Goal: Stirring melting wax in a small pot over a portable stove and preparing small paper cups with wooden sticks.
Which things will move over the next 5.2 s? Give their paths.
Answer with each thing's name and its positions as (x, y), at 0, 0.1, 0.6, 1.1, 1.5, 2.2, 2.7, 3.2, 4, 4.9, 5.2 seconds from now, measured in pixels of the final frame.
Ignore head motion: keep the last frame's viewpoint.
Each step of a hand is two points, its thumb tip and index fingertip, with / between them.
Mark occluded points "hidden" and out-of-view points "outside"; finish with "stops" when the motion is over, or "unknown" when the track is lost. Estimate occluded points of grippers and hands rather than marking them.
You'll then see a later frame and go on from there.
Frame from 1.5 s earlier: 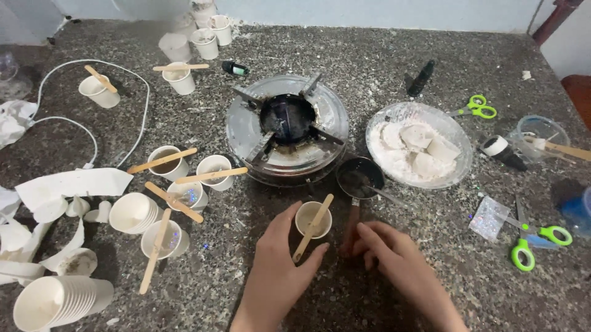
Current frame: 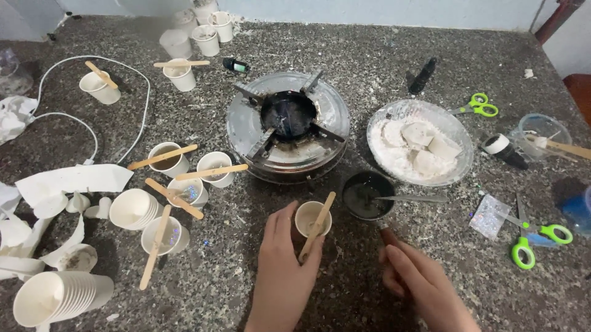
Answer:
small black pot with wooden handle: (369, 199) (372, 198) (388, 189) (380, 190) (370, 193) (396, 233) (360, 200) (352, 193) (346, 195) stops
metal spoon: (405, 198) (408, 197) (423, 188) (418, 186) (410, 188) hidden hidden hidden (301, 212) (289, 223) (290, 223)
left hand: (319, 238)/(300, 203) (319, 238)/(302, 203) (335, 236)/(308, 202) (312, 242)/(337, 218) (307, 232)/(326, 198) (425, 203)/(437, 207) (355, 178)/(359, 173) (310, 200)/(306, 195) (288, 219)/(284, 223) (272, 227)/(265, 244) (273, 232)/(267, 246)
right hand: (389, 246)/(376, 265) (392, 246)/(379, 264) (411, 240)/(396, 258) (405, 239)/(392, 255) (395, 242)/(394, 258) (392, 241)/(395, 264) (386, 244)/(376, 227) (381, 240)/(374, 234) (381, 249)/(372, 235) (385, 258)/(378, 239) (386, 259)/(380, 239)

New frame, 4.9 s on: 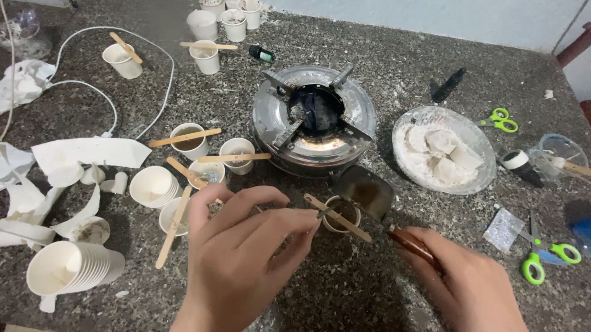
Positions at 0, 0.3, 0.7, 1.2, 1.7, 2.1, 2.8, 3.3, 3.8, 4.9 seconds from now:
small black pot with wooden handle: (366, 196) (367, 196) (384, 183) (392, 186) (388, 205) (383, 206) (375, 210) (375, 210) (375, 210) (377, 196)
paper cup with wooden stick across it: (341, 216) (341, 216) (341, 216) (341, 216) (342, 215) (343, 214) (283, 190) (189, 118) (178, 80) (184, 100)
metal spoon: (325, 212) (327, 212) (360, 202) (386, 193) (383, 222) (374, 223) (350, 223) (350, 223) (350, 223) (355, 206)
left hand: (312, 214)/(307, 230) (314, 219)/(310, 232) (325, 209)/(324, 206) (374, 237)/(354, 204) (342, 241)/(331, 200) (336, 237)/(325, 208) (282, 228)/(280, 177) (196, 143)/(184, 102) (180, 101)/(170, 66) (160, 112)/(154, 70)
right hand: (405, 258)/(397, 240) (406, 259)/(401, 239) (421, 231)/(398, 244) (432, 229)/(405, 245) (432, 234)/(430, 272) (427, 235)/(408, 259) (417, 239)/(395, 265) (416, 245)/(388, 252) (413, 253)/(396, 246) (411, 240)/(401, 224)

